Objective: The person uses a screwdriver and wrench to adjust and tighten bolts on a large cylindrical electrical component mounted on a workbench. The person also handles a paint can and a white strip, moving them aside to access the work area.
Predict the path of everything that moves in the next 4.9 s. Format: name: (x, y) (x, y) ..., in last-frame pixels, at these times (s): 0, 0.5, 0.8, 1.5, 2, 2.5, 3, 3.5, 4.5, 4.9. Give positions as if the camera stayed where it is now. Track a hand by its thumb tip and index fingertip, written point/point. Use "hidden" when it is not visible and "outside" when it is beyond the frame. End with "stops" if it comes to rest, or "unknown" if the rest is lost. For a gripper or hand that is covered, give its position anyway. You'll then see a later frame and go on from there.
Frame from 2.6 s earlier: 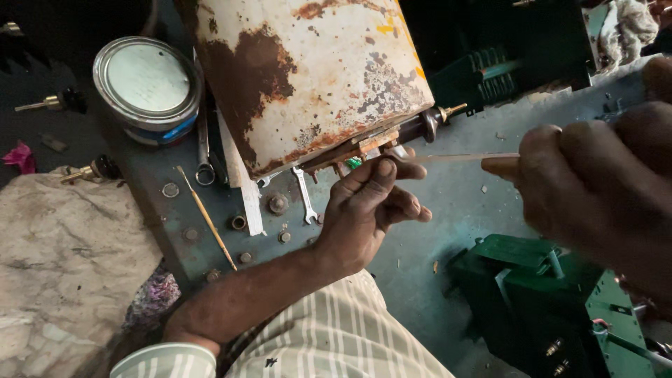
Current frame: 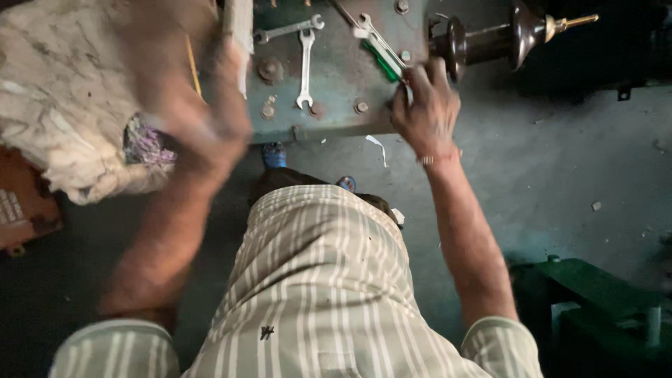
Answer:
long thin metal screwdriver: hidden (386, 96) (345, 126) (336, 87) (328, 54) (355, 99) (378, 110) (358, 88) (390, 101) (398, 121)
green-handled screwdriver: (378, 58) (360, 77) (350, 88) (333, 85) (320, 82) (343, 141) hidden hidden hidden hidden
silver open-ended wrench: (306, 68) (306, 68) (306, 68) (306, 91) (295, 114) (333, 178) (340, 174) (319, 144) (356, 150) (364, 165)
silver open-ended wrench: (289, 29) (289, 29) (289, 29) (288, 69) (288, 100) (335, 169) (344, 161) (322, 135) (361, 141) (369, 158)
slim silver wrench: (382, 42) hidden hidden hidden (317, 51) (347, 111) (362, 120) (344, 97) (381, 110) (389, 129)
thin yellow paintbrush: (193, 65) (193, 65) (193, 65) (193, 65) (193, 65) (194, 61) (275, 145) (311, 113) (344, 129) (353, 144)
long white strip: (242, 42) (242, 42) (242, 42) (242, 42) (242, 42) (242, 42) (242, 42) (242, 42) (259, 67) (228, 136)
right hand: (399, 88)/(403, 75) (373, 67)/(392, 43) (337, 87)/(353, 88) (322, 70)/(320, 65) (307, 74)/(298, 73) (326, 143)/(327, 147) (328, 167)/(330, 159) (303, 128)/(309, 125) (340, 136)/(346, 134) (352, 158)/(354, 148)

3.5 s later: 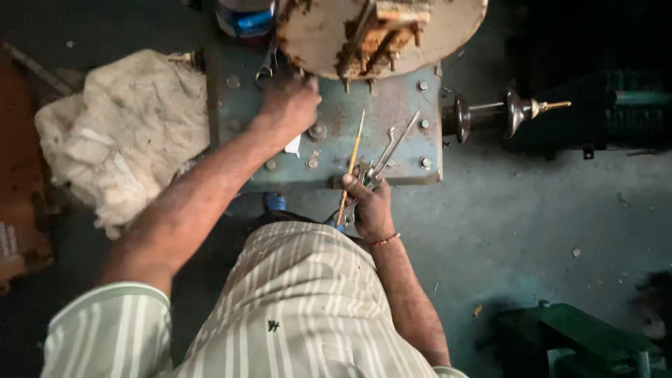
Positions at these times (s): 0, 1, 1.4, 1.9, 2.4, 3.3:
long thin metal screwdriver: (394, 148) (416, 159) (423, 175) (386, 204) (387, 210) (388, 221)
silver open-ended wrench: (357, 191) (385, 197) (393, 210) (357, 238) (288, 242) (313, 216)
silver open-ended wrench: (361, 184) (390, 189) (398, 204) hidden hidden (314, 212)
slim silver wrench: (382, 154) (408, 166) (416, 181) hidden hidden hidden
thin yellow paintbrush: (352, 166) (375, 179) (383, 192) (353, 227) (274, 232) (368, 206)
long white strip: (293, 143) (303, 124) (278, 182) (340, 133) (333, 176) (335, 199)
left hand: (315, 98)/(314, 77) (333, 63)/(326, 51) (293, 185)/(288, 173) (288, 251)/(258, 201) (246, 243)/(253, 154) (235, 11)/outside
right hand: (346, 178)/(350, 175) (374, 185)/(378, 183) (385, 204)/(385, 195) (349, 253)/(332, 219) (240, 241)/(256, 211) (338, 199)/(351, 189)

